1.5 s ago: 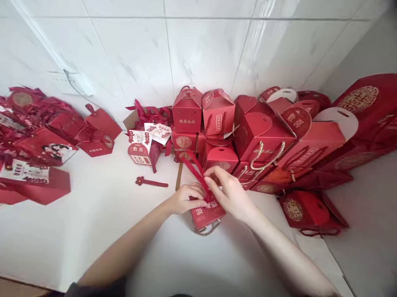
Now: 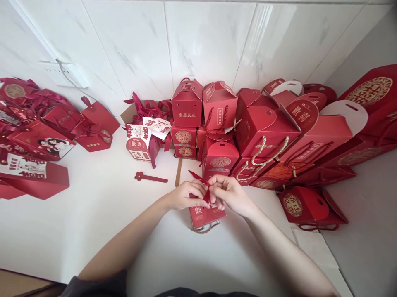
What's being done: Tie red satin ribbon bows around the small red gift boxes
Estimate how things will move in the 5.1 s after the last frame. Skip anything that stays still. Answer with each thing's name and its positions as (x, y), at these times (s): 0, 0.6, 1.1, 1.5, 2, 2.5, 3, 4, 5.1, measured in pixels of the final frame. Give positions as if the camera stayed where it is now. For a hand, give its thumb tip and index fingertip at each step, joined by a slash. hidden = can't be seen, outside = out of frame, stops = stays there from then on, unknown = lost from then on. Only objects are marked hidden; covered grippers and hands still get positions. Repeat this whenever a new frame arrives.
red satin ribbon: (207, 192) (206, 192) (207, 192) (207, 191) (217, 199) (198, 191) (186, 162) (207, 194) (205, 209)
right hand: (207, 188)/(209, 190) (207, 180)/(217, 191) (214, 190)/(217, 191) (210, 187)/(212, 181) (240, 191)/(243, 179) (195, 205)/(181, 182) (182, 171)/(174, 157) (213, 182)/(212, 186) (221, 239)/(208, 241)

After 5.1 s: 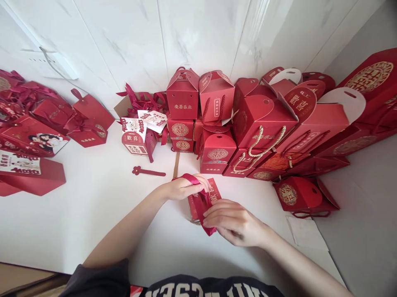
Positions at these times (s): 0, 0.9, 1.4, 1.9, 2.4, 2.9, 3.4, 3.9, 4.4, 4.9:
red satin ribbon: (202, 200) (205, 193) (206, 191) (201, 190) (198, 188) (206, 202) (197, 206) (196, 208) (200, 206) (200, 204)
left hand: (205, 187)/(209, 197) (206, 188)/(211, 199) (206, 188)/(211, 201) (202, 186)/(209, 197) (209, 196)/(206, 200) (208, 201)/(207, 200) (202, 194)/(205, 198) (200, 199)/(206, 200) stops
right hand: (217, 228)/(204, 231) (222, 189)/(212, 188) (209, 191)/(211, 191) (222, 211)/(212, 203) (216, 211)/(210, 204) (214, 189)/(209, 183) (215, 193)/(210, 191) (213, 196)/(208, 196) (214, 195)/(207, 189) (213, 196)/(201, 184)

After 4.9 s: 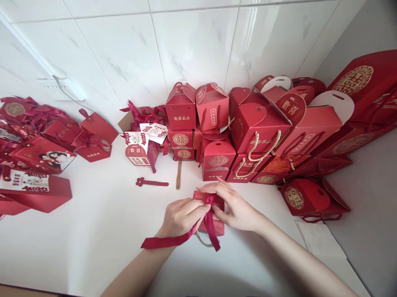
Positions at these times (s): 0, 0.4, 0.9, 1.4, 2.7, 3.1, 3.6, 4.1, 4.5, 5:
small red gift box with gold characters and rope handle: (210, 213) (211, 212) (211, 212) (209, 212) (206, 211) (205, 215) (211, 223) (212, 222) (213, 217) (213, 216)
red satin ribbon: (205, 213) (207, 209) (205, 208) (195, 209) (208, 206) (207, 213) (211, 219) (212, 218) (212, 214) (212, 213)
left hand: (203, 207)/(209, 208) (202, 207)/(209, 207) (205, 208)/(211, 207) (200, 205)/(192, 216) (196, 207)/(188, 208) (197, 199)/(184, 214) (201, 214)/(192, 222) (201, 220)/(188, 223) (199, 221)/(186, 223) (200, 216)/(188, 221)
right hand: (218, 204)/(204, 192) (235, 201)/(230, 192) (221, 207)/(213, 195) (226, 203)/(216, 197) (225, 198)/(226, 198) (222, 214)/(220, 215) (223, 214)/(230, 220) (226, 217)/(236, 227) (226, 210)/(235, 222) (224, 210)/(234, 216)

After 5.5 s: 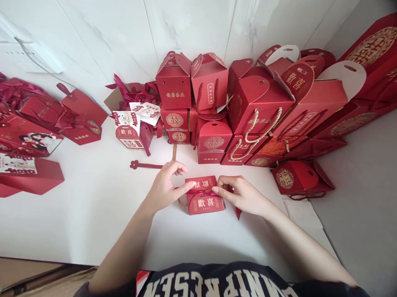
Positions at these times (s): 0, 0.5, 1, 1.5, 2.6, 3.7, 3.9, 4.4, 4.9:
small red gift box with gold characters and rope handle: (204, 196) (206, 195) (202, 196) (202, 194) (203, 199) (199, 201) (199, 202) (203, 202) (197, 192)
red satin ribbon: (205, 192) (203, 194) (204, 193) (203, 191) (201, 188) (195, 192) (196, 195) (202, 200) (198, 187)
left hand: (193, 182)/(187, 177) (200, 194)/(202, 192) (186, 183)/(179, 192) (185, 187)/(178, 196) (201, 189)/(201, 192) (202, 200)/(202, 194) (200, 202)/(203, 194) (191, 203)/(179, 208) (189, 184)/(184, 193)
right hand: (215, 189)/(224, 195) (214, 193)/(222, 198) (214, 194)/(224, 202) (219, 190)/(228, 197) (217, 190)/(223, 197) (201, 195)/(191, 194) (205, 195)/(197, 198) (216, 201)/(222, 198) (208, 186)/(216, 193)

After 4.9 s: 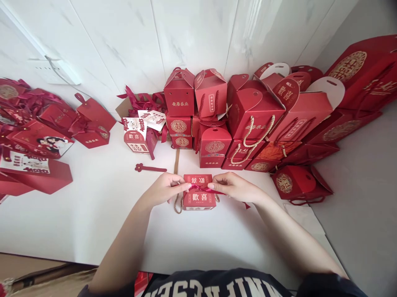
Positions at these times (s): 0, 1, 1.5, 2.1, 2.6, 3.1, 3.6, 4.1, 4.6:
left hand: (192, 185)/(186, 193) (198, 188)/(200, 192) (200, 193)/(199, 191) (200, 195)/(200, 191) (178, 196)/(173, 198) (182, 188)/(180, 196) (182, 197)/(184, 201) (190, 196)/(189, 202) (201, 188)/(201, 189)
right hand: (209, 186)/(216, 194) (209, 184)/(221, 191) (210, 189)/(206, 193) (200, 189)/(193, 193) (218, 185)/(220, 195) (210, 186)/(218, 190) stops

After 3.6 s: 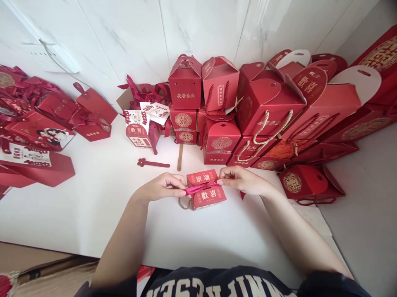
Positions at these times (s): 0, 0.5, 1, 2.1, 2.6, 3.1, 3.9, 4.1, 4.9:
red satin ribbon: (204, 186) (205, 186) (207, 184) (201, 184) (203, 183) (201, 183) (194, 193) (201, 201) (203, 193)
left hand: (186, 195)/(188, 199) (195, 194)/(193, 200) (206, 186)/(206, 186) (207, 191)/(208, 186) (205, 186)/(205, 185) (204, 185)/(197, 184) stops
right hand: (218, 182)/(225, 186) (217, 181)/(225, 185) (216, 182)/(223, 186) (210, 186)/(200, 185) (211, 181)/(206, 179) (209, 178)/(209, 181) (203, 195)/(199, 195) (208, 199)/(205, 200) (206, 184)/(205, 178)

